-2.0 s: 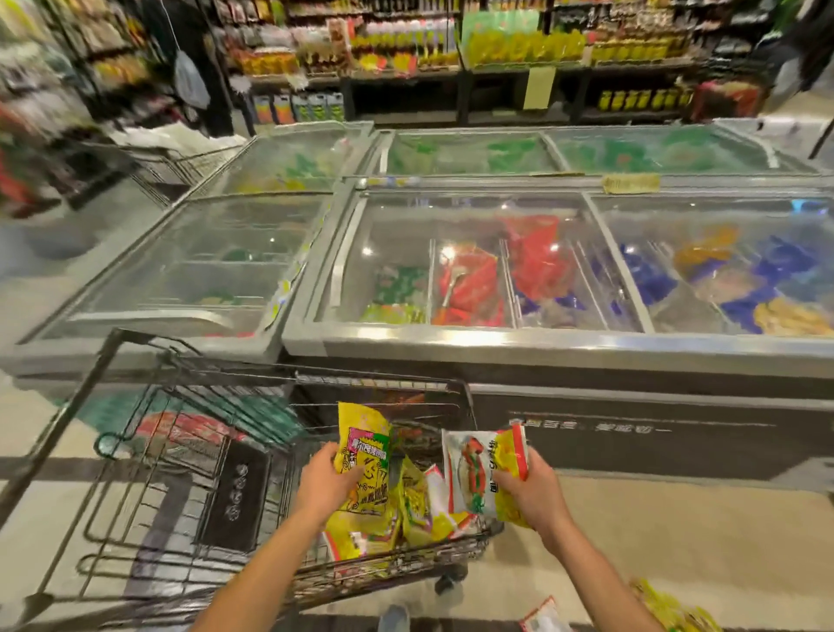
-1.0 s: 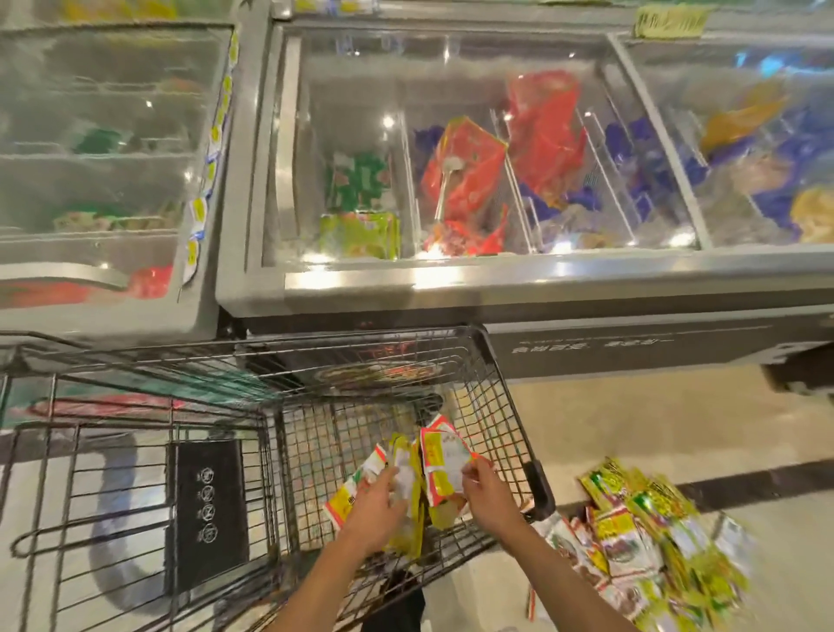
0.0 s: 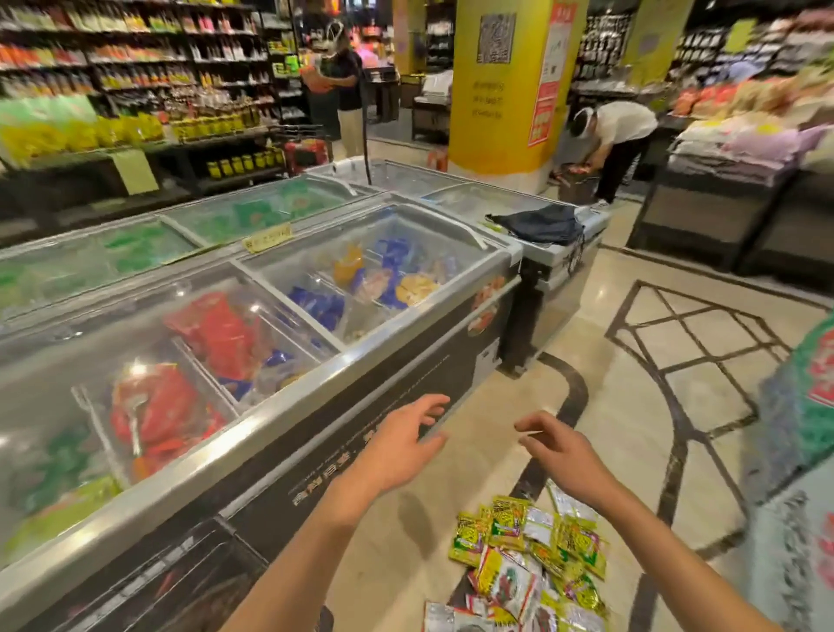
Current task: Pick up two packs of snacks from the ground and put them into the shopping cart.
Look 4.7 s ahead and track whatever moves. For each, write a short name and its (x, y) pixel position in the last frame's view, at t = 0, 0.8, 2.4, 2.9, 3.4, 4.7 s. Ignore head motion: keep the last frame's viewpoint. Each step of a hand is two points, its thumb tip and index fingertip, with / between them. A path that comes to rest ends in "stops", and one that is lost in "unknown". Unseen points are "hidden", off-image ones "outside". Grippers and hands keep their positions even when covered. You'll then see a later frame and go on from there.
white snack pack with red and yellow trim: (506, 582) (506, 582) (506, 582) (508, 581) (509, 580) (608, 400)
white snack pack with red and yellow trim: hidden outside outside outside outside (720, 465)
left hand: (446, 433)/(449, 399) (614, 530)/(624, 505) (510, 602)/(530, 577) (503, 608)/(526, 577) (504, 606)/(519, 577) (594, 436)/(605, 393)
right hand: (522, 440)/(517, 432) (732, 587)/(726, 577) outside unknown

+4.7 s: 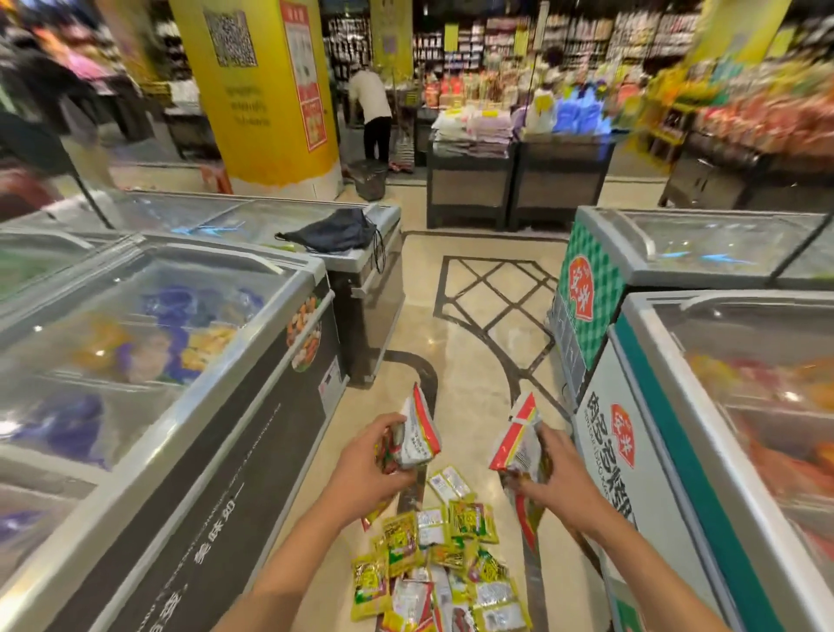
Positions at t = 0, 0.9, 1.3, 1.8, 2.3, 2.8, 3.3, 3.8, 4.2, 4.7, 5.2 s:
white snack pack with red and yellow trim: (409, 439) outside outside outside outside outside outside outside hidden hidden hidden
white snack pack with red and yellow trim: (523, 453) (356, 574) outside outside outside outside outside outside hidden hidden hidden
left hand: (411, 480)/(408, 427) outside outside outside outside outside outside outside outside/(158, 596) (429, 546)/(422, 489) (445, 553)/(444, 511)
right hand: (505, 479)/(528, 421) (356, 604)/(343, 520) outside outside outside outside outside outside (250, 621)/(236, 551) (486, 513)/(475, 474) (512, 545)/(505, 521)

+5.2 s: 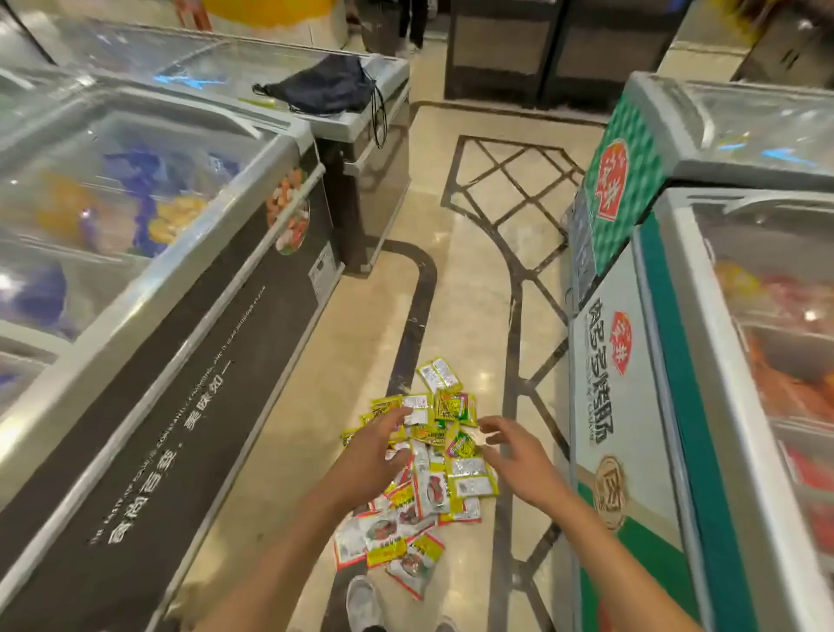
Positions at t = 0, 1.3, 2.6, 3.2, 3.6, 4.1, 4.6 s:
white snack pack with red and yellow trim: (437, 491) (434, 483) (419, 441) (343, 283) (253, 291) outside outside
yellow snack pack: (470, 478) (456, 468) (461, 435) (435, 300) (400, 290) (277, 368) outside
left hand: (408, 449)/(413, 408) (428, 491)/(431, 469) (413, 459)/(415, 432) (350, 322)/(340, 285) (280, 331)/(257, 271) (80, 547)/(19, 490) outside
right hand: (479, 447)/(476, 423) (461, 486)/(464, 465) (459, 458)/(464, 414) (418, 338)/(445, 277) (389, 343)/(405, 264) (281, 438)/(268, 355) outside

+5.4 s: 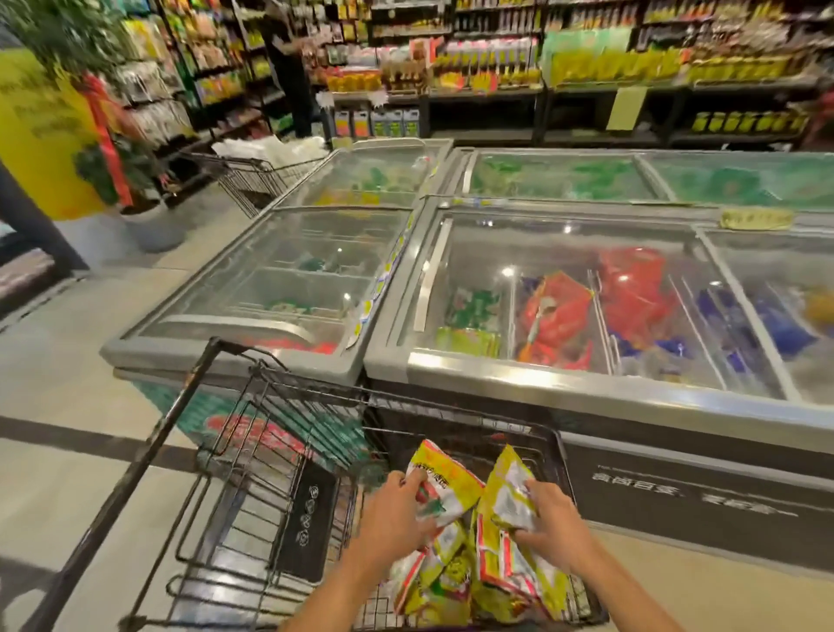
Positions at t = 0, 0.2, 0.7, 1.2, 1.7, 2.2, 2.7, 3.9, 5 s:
white snack pack with red and yellow trim: (442, 483) (445, 504) (449, 545) (427, 531) stops
yellow snack pack: (511, 495) (517, 524) (518, 552) (544, 525) stops
left hand: (447, 516)/(429, 486) (444, 542)/(435, 514) (453, 569)/(442, 546) (518, 495)/(522, 456) outside outside outside outside outside
right hand: (509, 535)/(524, 485) (507, 554)/(528, 507) (510, 557)/(528, 533) (600, 549)/(609, 522) outside outside outside outside outside

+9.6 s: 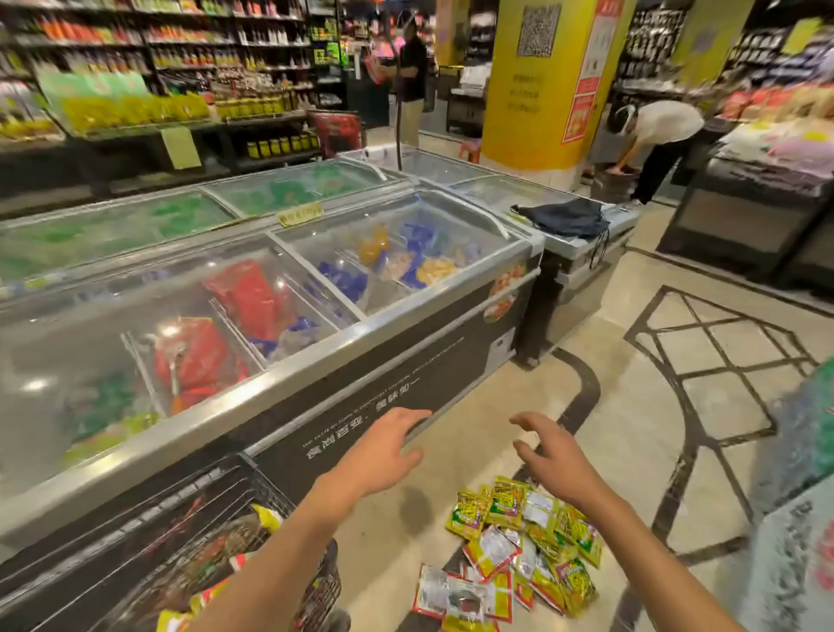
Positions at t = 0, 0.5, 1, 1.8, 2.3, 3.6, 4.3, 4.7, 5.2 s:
white snack pack with red and yellow trim: (493, 550) (493, 550) (493, 550) (493, 550) (497, 547) (545, 434) (483, 361) (391, 400) (212, 599)
yellow snack pack: hidden hidden (545, 533) (545, 533) (541, 535) (605, 443) (596, 379) (515, 384) (358, 500)
left hand: (418, 448)/(425, 410) (510, 496)/(517, 458) (546, 517)/(551, 494) (503, 546)/(506, 526) (505, 572)/(503, 542) (535, 450)/(538, 434) (472, 377)/(478, 357) (384, 426)/(380, 399) outside/(194, 624)
right hand: (513, 443)/(507, 423) (623, 522)/(618, 507) (624, 564)/(620, 546) (566, 569)/(564, 565) (541, 561)/(538, 553) (604, 469)/(608, 453) (600, 405)/(601, 382) (523, 406)/(517, 382) (381, 524)/(361, 499)

